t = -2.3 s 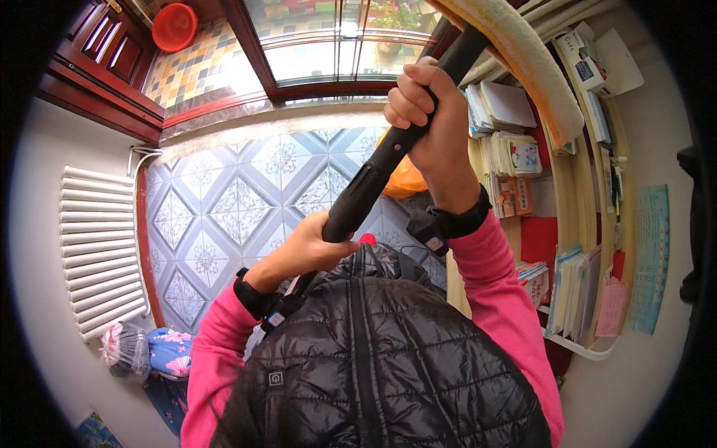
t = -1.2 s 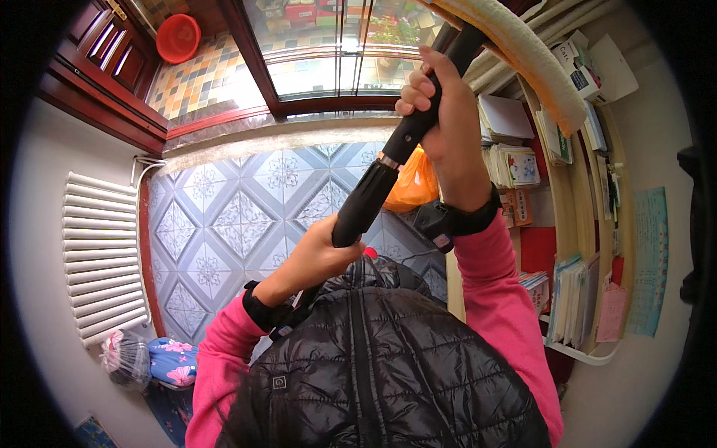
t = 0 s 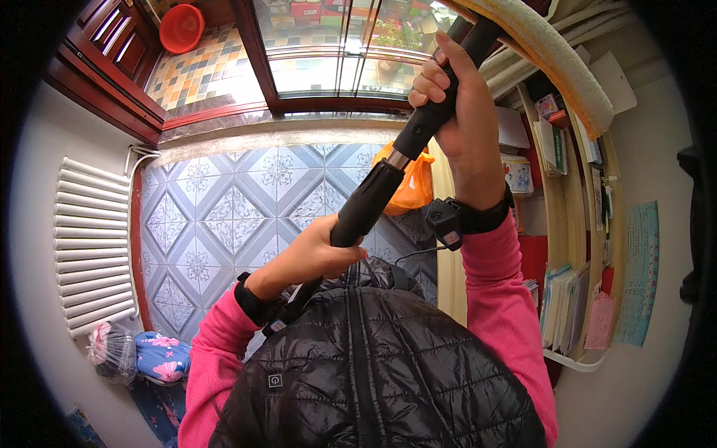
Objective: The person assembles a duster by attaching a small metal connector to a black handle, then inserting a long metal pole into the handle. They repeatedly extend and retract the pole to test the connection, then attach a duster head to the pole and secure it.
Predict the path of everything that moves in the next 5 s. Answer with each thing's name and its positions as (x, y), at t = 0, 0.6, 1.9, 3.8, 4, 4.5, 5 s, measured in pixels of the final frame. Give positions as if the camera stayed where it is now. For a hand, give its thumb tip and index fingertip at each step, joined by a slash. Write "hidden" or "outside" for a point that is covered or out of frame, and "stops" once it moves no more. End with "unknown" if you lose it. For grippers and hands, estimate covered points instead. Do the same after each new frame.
yellow and white duster head with black handle: (515, 25) (507, 21) (528, 16) (587, 46) (588, 46) (584, 45) (555, 43)
metal telescopic pole with black collar: (342, 239) (346, 238) (347, 202) (340, 239) (339, 239) (346, 245) (351, 247)
left hand: (368, 253)/(354, 245) (371, 257)/(361, 245) (359, 229)/(340, 237) (353, 269)/(332, 266) (353, 271)/(333, 267) (357, 283)/(338, 275) (359, 285)/(340, 277)
right hand: (443, 38)/(447, 59) (446, 41)/(450, 62) (373, 128)/(372, 124) (518, 43)/(508, 56) (513, 44)/(501, 58) (500, 51)/(493, 70) (494, 64)/(488, 80)

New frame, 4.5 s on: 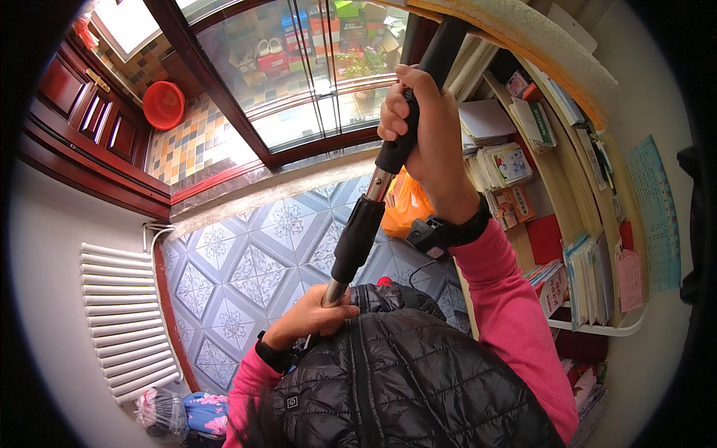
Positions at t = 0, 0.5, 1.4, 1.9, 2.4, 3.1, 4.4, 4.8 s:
yellow and white duster head with black handle: (482, 18) (459, 31) (443, 32) (434, 43) (438, 53) (451, 72) (434, 76) (430, 72)
left hand: (356, 312)/(339, 309) (358, 314)/(340, 311) (353, 287)/(360, 244) (362, 216)/(376, 220) (364, 214)/(378, 219) (370, 222)/(378, 238) (361, 224)/(373, 231) (364, 226)/(373, 237)
right hand: (402, 70)/(405, 90) (408, 81)/(410, 98) (392, 91)/(392, 110) (384, 109)/(382, 128) (388, 118)/(386, 133) (396, 134)/(390, 151) (387, 133)/(382, 154) (384, 136)/(384, 162)

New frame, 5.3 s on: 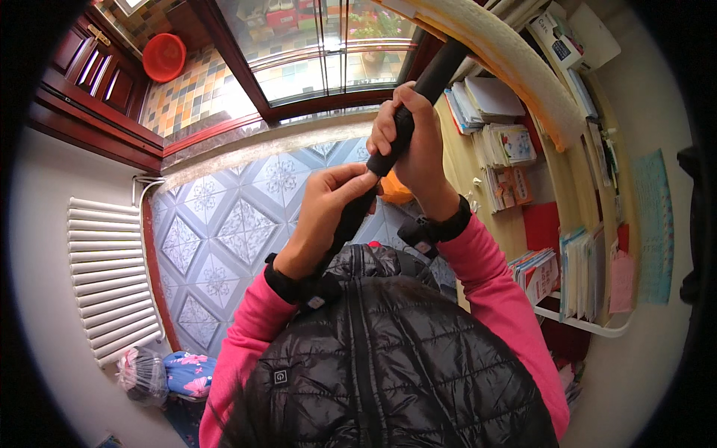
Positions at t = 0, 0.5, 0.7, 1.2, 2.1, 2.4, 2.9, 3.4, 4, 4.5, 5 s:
yellow and white duster head with black handle: (470, 31) outside outside outside outside outside outside outside outside (457, 19) (458, 32)
metal telescopic pole with black collar: (335, 244) (330, 168) (328, 163) (302, 130) (310, 158) (315, 154) (320, 166) (343, 193) (355, 196) (337, 230) (336, 233)
left hand: (371, 176)/(379, 185) (347, 63)/(368, 69) (342, 62)/(361, 67) (307, 35)/(327, 39) (325, 56)/(350, 61) (350, 128)/(355, 93) (350, 182)/(342, 170) (343, 162)/(358, 177) (357, 169)/(370, 172) (377, 149)/(386, 157) (380, 152)/(388, 158)
right hand: (408, 90)/(402, 114) outside/(364, 7) (354, 0)/(350, 10) (297, 200)/(290, 202) (281, 241)/(291, 240) (285, 237)/(287, 225) (354, 177)/(326, 157) (397, 11)/(385, 26) (438, 21)/(418, 30) (405, 74)/(396, 87) (413, 86)/(398, 92)

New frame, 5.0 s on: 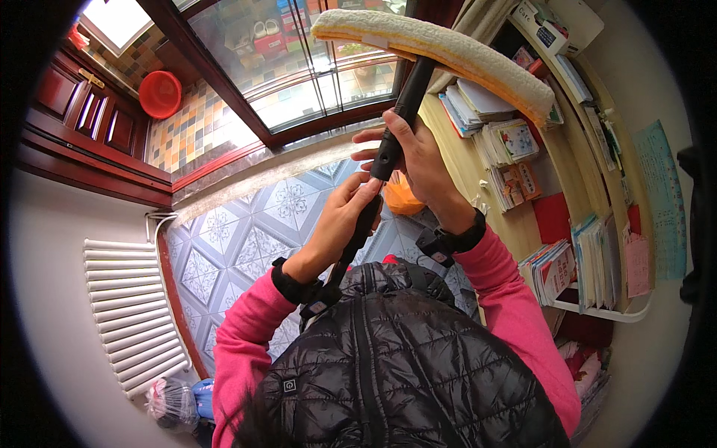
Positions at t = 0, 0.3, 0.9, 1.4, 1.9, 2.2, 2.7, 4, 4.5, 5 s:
yellow and white duster head with black handle: (434, 47) (442, 58) (418, 64) (410, 61) (386, 26) (406, 16) outside outside outside outside
metal telescopic pole with black collar: (342, 264) (343, 265) (338, 267) (336, 263) (326, 243) (332, 227) (338, 194) (336, 222) (342, 243) (338, 249)
left hand: (374, 181)/(384, 185) (375, 187)/(382, 195) (364, 197)/(372, 197) (359, 184)/(367, 193) (352, 202)/(357, 185) (347, 266)/(329, 271) (360, 242)/(338, 244) (354, 273)/(330, 267) (358, 282)/(336, 282) (347, 287)/(331, 286)
right hand: (396, 112)/(384, 118) (400, 124)/(388, 127) (380, 137)/(372, 143) (374, 144)/(361, 142) (364, 74)/(349, 84) (375, 62)/(365, 74) (334, 91)/(344, 99) (436, 1)/outside (394, 34)/(387, 61) (391, 34)/(393, 63)

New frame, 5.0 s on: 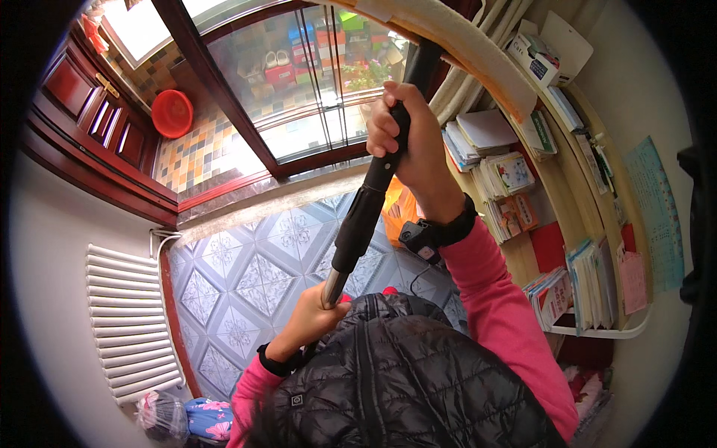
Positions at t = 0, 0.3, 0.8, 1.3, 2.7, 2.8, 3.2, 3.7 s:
yellow and white duster head with black handle: (446, 31) (437, 29) (475, 27) (465, 44) (415, 105) (417, 102) (415, 90) (418, 92)
metal telescopic pole with black collar: (341, 272) (344, 279) (342, 291) (327, 289) stops
left hand: (348, 307)/(334, 305) (358, 323)/(338, 317) (351, 320)/(336, 317) (343, 325)/(325, 317) (341, 329)/(323, 320) (341, 328)/(322, 320) (344, 324)/(325, 318) (344, 323)/(327, 317)
right hand: (392, 83)/(393, 108) (385, 77)/(391, 99) (429, 48)/(429, 64) (423, 82)/(422, 102) (386, 139)/(379, 152) (386, 139)/(379, 151) (386, 136)/(379, 151) (387, 140)/(380, 145)

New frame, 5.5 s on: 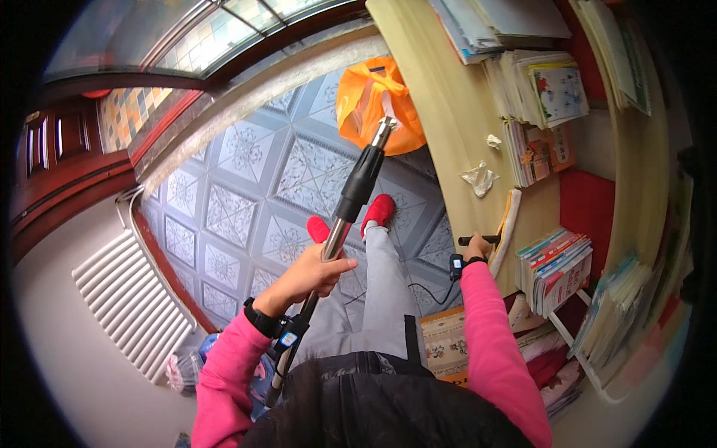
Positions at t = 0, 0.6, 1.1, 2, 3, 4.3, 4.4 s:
metal telescopic pole with black collar: (341, 224) (357, 224) (337, 253) (327, 261) (336, 255) (341, 276) (344, 279)
left hand: (355, 262)/(336, 267) (368, 262)/(349, 263) (348, 286)/(335, 289) (319, 332)/(304, 334) (312, 323)/(301, 319) (312, 347)/(298, 347) (310, 349)/(296, 349)
right hand: (477, 233)/(477, 240) (441, 190)/(425, 170) (352, 184)/(351, 187) (357, 169)/(346, 184) (391, 151)/(369, 156) (404, 197)/(383, 195) (409, 203)/(387, 203)

